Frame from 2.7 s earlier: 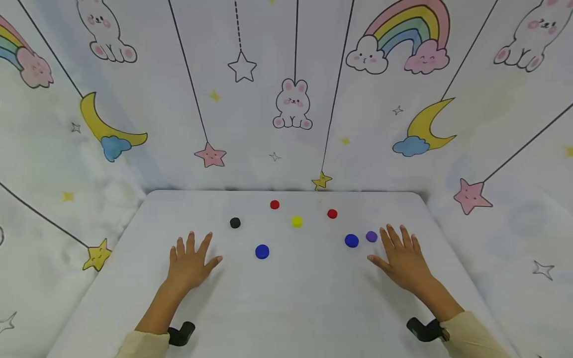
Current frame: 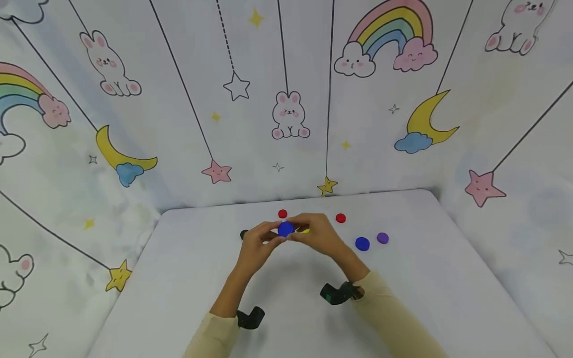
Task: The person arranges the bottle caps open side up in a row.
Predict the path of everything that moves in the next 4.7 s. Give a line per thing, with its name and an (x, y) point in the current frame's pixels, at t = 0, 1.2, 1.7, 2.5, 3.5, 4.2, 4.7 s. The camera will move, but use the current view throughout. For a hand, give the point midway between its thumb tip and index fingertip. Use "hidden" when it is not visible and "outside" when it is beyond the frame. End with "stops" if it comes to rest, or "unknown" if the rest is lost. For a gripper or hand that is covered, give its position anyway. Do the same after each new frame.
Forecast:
blue bottle cap: (286, 230) (296, 240) (277, 274) (259, 295) (258, 301) stops
left hand: (285, 234) (295, 242) (278, 278) (259, 301) (340, 256) (359, 244) (353, 240)
right hand: (288, 231) (297, 244) (277, 280) (261, 301) (365, 247) (366, 245) (355, 241)

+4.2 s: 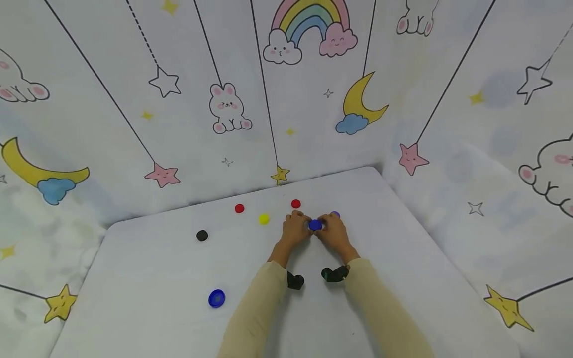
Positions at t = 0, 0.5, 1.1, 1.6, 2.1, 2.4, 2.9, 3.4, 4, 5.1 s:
blue bottle cap: (315, 225) (302, 223) (274, 202) (260, 196) (251, 193) (246, 189) (247, 190) (248, 216) (233, 265) (226, 293)
left hand: (312, 227) (302, 223) (273, 204) (260, 198) (248, 195) (245, 192) (243, 192) (245, 220) (234, 267) (224, 296)
right hand: (319, 227) (305, 224) (277, 203) (265, 197) (256, 194) (253, 188) (249, 194) (251, 221) (235, 266) (229, 295)

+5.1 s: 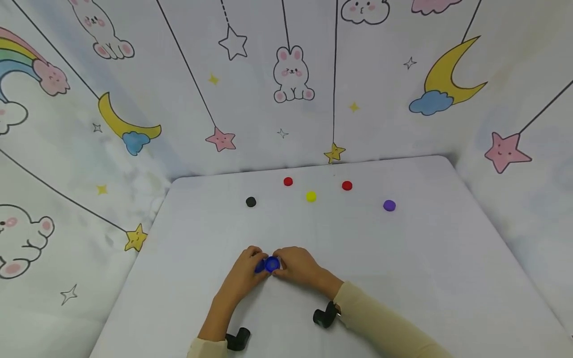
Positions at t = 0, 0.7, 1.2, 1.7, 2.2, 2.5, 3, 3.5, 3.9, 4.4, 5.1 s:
purple bottle cap: (389, 206) (389, 206) (389, 206) (389, 206) (386, 205) (383, 201) (377, 181) (367, 163) (341, 178) (317, 217) (315, 201)
left hand: (270, 267) (279, 242) (358, 210) (379, 202) (387, 201) (384, 196) (379, 180) (368, 163) (344, 180) (320, 219) (317, 206)
right hand: (275, 266) (330, 233) (402, 211) (402, 206) (392, 204) (387, 203) (381, 185) (372, 165) (346, 180) (324, 219) (322, 205)

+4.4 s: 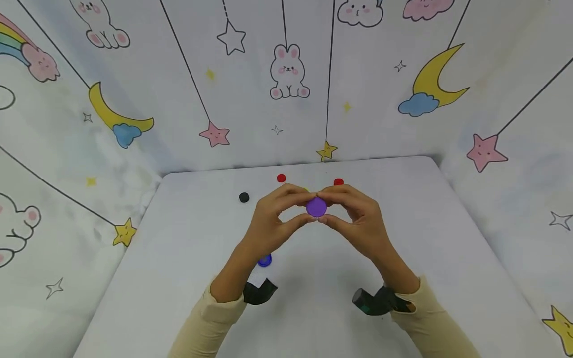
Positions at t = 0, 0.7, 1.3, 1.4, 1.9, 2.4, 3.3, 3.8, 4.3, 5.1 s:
purple bottle cap: (316, 207) (313, 191) (309, 199) (307, 199) (300, 209) (295, 223) (279, 254) (275, 257) stops
left hand: (318, 210) (315, 198) (310, 204) (310, 203) (300, 205) (297, 227) (279, 257) (276, 260) (273, 260) (286, 210)
right hand: (321, 210) (319, 197) (313, 203) (313, 203) (302, 214) (298, 226) (282, 257) (277, 259) (276, 259) (316, 217)

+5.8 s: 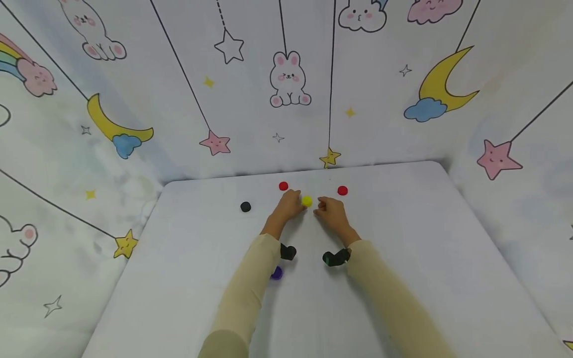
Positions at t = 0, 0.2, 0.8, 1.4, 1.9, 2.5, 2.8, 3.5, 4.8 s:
yellow bottle cap: (307, 201) (307, 200) (308, 202) (313, 169) (306, 159) (311, 154) (303, 152) (287, 179) (298, 242)
left hand: (305, 201) (307, 200) (308, 203) (315, 171) (310, 163) (313, 155) (306, 156) (290, 174) (298, 247)
right hand: (319, 206) (318, 202) (312, 204) (317, 172) (313, 161) (317, 154) (308, 154) (291, 182) (299, 246)

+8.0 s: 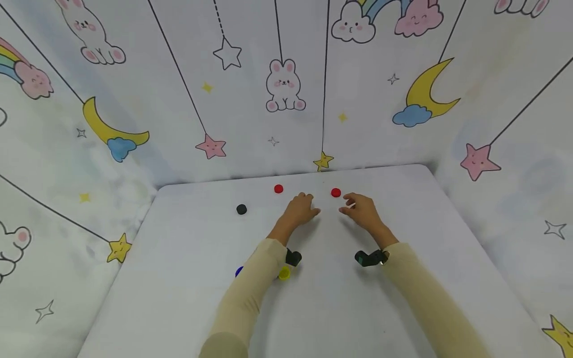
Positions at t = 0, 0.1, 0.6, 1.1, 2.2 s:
red bottle cap: (336, 193) (336, 193) (339, 193) (328, 199) (301, 188)
left hand: (318, 205) (320, 201) (337, 198) (325, 199) (303, 192)
right hand: (345, 202) (347, 200) (344, 197) (330, 200) (304, 190)

